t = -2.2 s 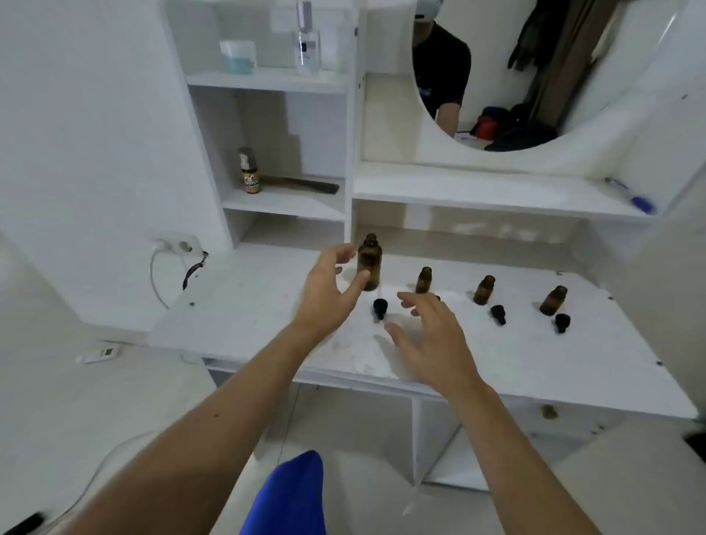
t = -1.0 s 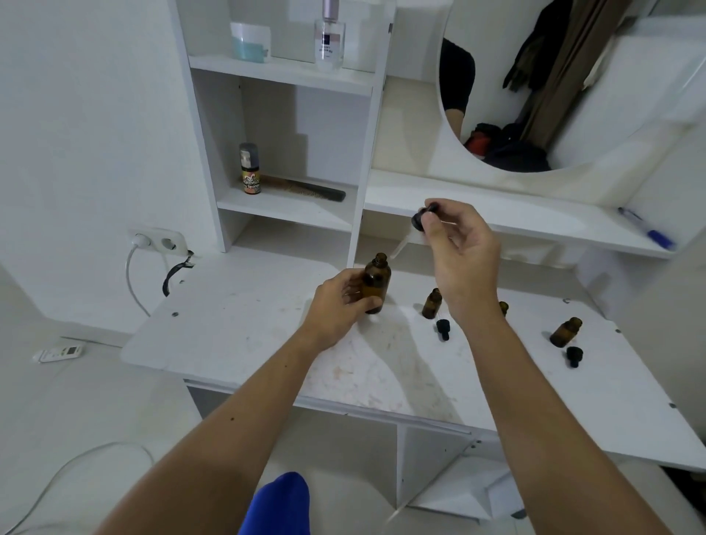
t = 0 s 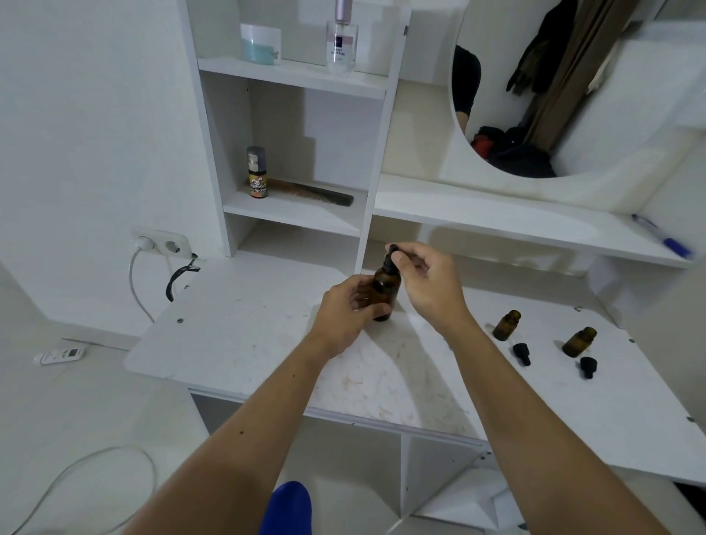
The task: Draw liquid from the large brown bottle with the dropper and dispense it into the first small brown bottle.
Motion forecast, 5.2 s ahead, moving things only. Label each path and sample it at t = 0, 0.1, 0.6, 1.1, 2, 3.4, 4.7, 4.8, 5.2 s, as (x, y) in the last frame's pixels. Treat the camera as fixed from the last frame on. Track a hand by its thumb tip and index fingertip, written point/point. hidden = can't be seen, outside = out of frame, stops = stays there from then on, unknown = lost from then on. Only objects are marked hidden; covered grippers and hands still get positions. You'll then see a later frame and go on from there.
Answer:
large glass dropper with black cap: (390, 264) (390, 265) (391, 264) (394, 257) (493, 260) (493, 246) (389, 262) stops
left hand: (386, 311)/(379, 282) (386, 311)/(380, 282) (387, 312)/(379, 282) (386, 311)/(380, 282) (444, 327)/(426, 298) (443, 325)/(431, 301) (390, 310)/(376, 281) stops
right hand: (397, 254)/(388, 247) (399, 257)/(388, 249) (396, 254)/(390, 252) (401, 247)/(397, 241) (503, 251)/(503, 244) (503, 236)/(504, 232) (391, 252)/(388, 248) stops

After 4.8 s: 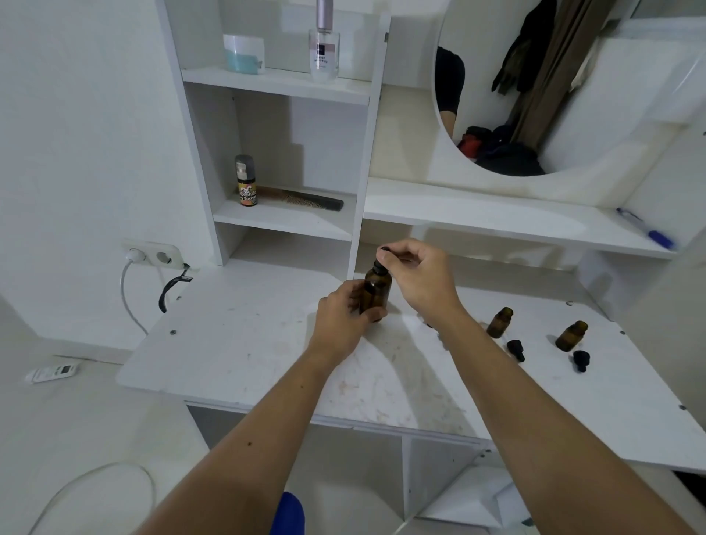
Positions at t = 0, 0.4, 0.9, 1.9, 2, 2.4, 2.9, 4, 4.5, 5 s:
large glass dropper with black cap: (379, 265) (380, 265) (391, 241) (479, 265) (479, 265) (475, 265) (472, 270) (472, 242) (408, 225) (382, 257)
left hand: (385, 311)/(368, 284) (385, 311)/(369, 285) (385, 310)/(367, 284) (450, 329)/(420, 297) (454, 322)/(427, 292) (448, 318)/(438, 299) (448, 318)/(438, 299) (435, 335)/(415, 302) (374, 322)/(344, 289) (382, 313)/(368, 287)
right hand: (382, 254)/(380, 253) (381, 254)/(382, 254) (397, 233)/(395, 225) (489, 257)/(487, 247) (490, 256)/(487, 247) (486, 256)/(486, 248) (482, 264)/(479, 256) (481, 234)/(484, 224) (417, 214)/(418, 205) (383, 249)/(382, 240)

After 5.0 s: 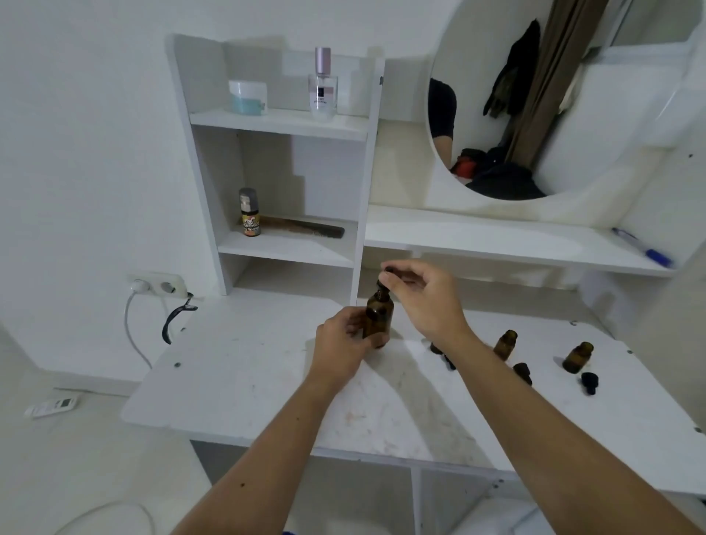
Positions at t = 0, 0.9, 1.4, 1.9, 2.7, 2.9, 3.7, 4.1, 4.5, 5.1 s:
large glass dropper with black cap: (384, 285) (387, 281) (431, 238) (482, 291) (467, 304) (462, 307) (440, 256) (405, 260) (384, 283) (382, 291)
left hand: (386, 339)/(371, 314) (385, 339)/(370, 314) (389, 347)/(360, 314) (431, 368)/(406, 338) (445, 345)/(437, 329) (445, 345)/(438, 330) (386, 361)/(370, 340) (388, 339)/(361, 307) (383, 334)/(369, 313) (385, 336)/(366, 312)
right hand: (384, 276)/(383, 268) (388, 271)/(389, 265) (442, 226)/(446, 216) (495, 285)/(496, 273) (472, 294)/(476, 293) (468, 295)/(471, 299) (453, 248)/(451, 239) (411, 252)/(410, 243) (383, 273)/(384, 266) (413, 287)/(416, 273)

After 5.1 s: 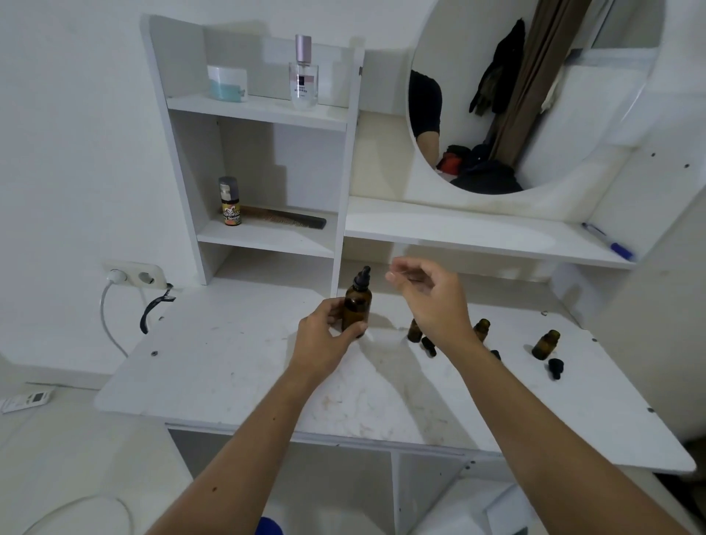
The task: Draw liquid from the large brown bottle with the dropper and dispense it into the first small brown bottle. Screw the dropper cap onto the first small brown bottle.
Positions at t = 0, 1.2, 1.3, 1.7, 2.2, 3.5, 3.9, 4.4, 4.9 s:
small black dropper cap: (428, 345) (454, 336) (457, 326) (451, 306) (424, 316) stops
left hand: (364, 324)/(346, 301) (421, 333)/(416, 319) (422, 333)/(418, 319) (423, 335)/(419, 321) stops
right hand: (391, 276)/(394, 263) (460, 346)/(463, 338) (464, 336)/(468, 326) (461, 308)/(457, 293) (433, 315)/(426, 300) (417, 325)/(423, 311) (415, 320)/(422, 302) (418, 325)/(425, 316) (427, 326)/(419, 312)

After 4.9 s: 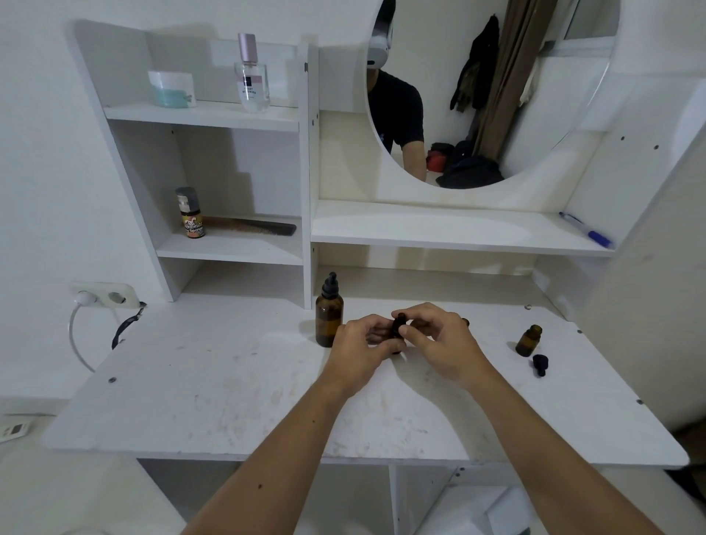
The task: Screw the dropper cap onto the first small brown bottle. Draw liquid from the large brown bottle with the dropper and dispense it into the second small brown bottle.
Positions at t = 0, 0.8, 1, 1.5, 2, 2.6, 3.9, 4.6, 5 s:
large glass dropper with black cap: (330, 287) (330, 287) (330, 287) (330, 287) (331, 285) (398, 233) (486, 298) (502, 274) (420, 247)
left hand: (401, 343)/(398, 327) (356, 364)/(351, 343) (316, 350)/(297, 326) (332, 338)/(320, 312) (333, 338)/(320, 313) (335, 365)/(308, 339) (462, 340)/(458, 324) (448, 347)/(442, 326) (361, 392)/(357, 363)
right hand: (403, 330)/(394, 316) (398, 293)/(404, 275) (350, 287)/(353, 267) (332, 277)/(332, 277) (335, 274)/(333, 274) (412, 221)/(409, 211) (496, 289)/(495, 286) (518, 265)/(517, 261) (435, 238)/(437, 231)

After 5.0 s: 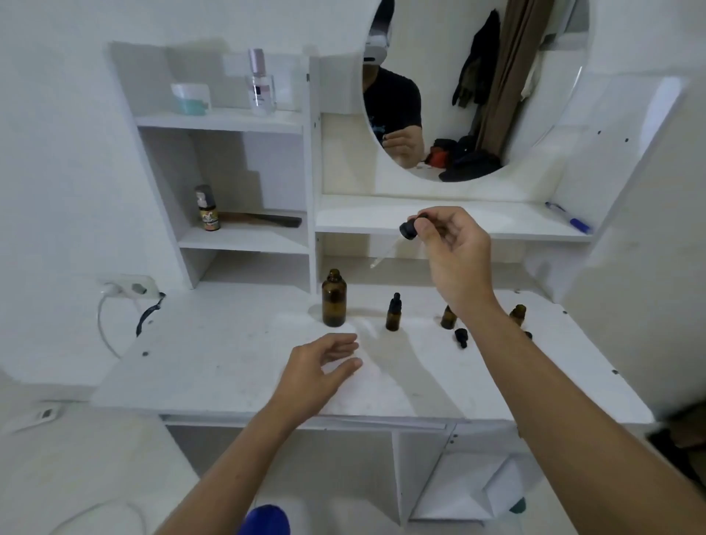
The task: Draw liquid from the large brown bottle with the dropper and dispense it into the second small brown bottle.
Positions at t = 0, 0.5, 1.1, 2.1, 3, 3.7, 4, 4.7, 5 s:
large glass dropper with black cap: (407, 232) (352, 237) (333, 261) (354, 228) (497, 265) (476, 277) (472, 278) (437, 251) (379, 242)
left hand: (359, 361)/(356, 337) (336, 322)/(323, 296) (334, 318)/(324, 296) (331, 318)/(322, 297) (451, 340)/(428, 311) (448, 320)/(446, 306) (446, 321)/(445, 307) (391, 370)/(389, 344) (322, 343)/(311, 315)
right hand: (420, 224)/(422, 217) (363, 231)/(362, 225) (336, 251)/(334, 253) (365, 219)/(359, 212) (510, 258)/(506, 250) (484, 267)/(479, 271) (479, 270)/(475, 267) (448, 241)/(449, 232) (389, 234)/(389, 224)

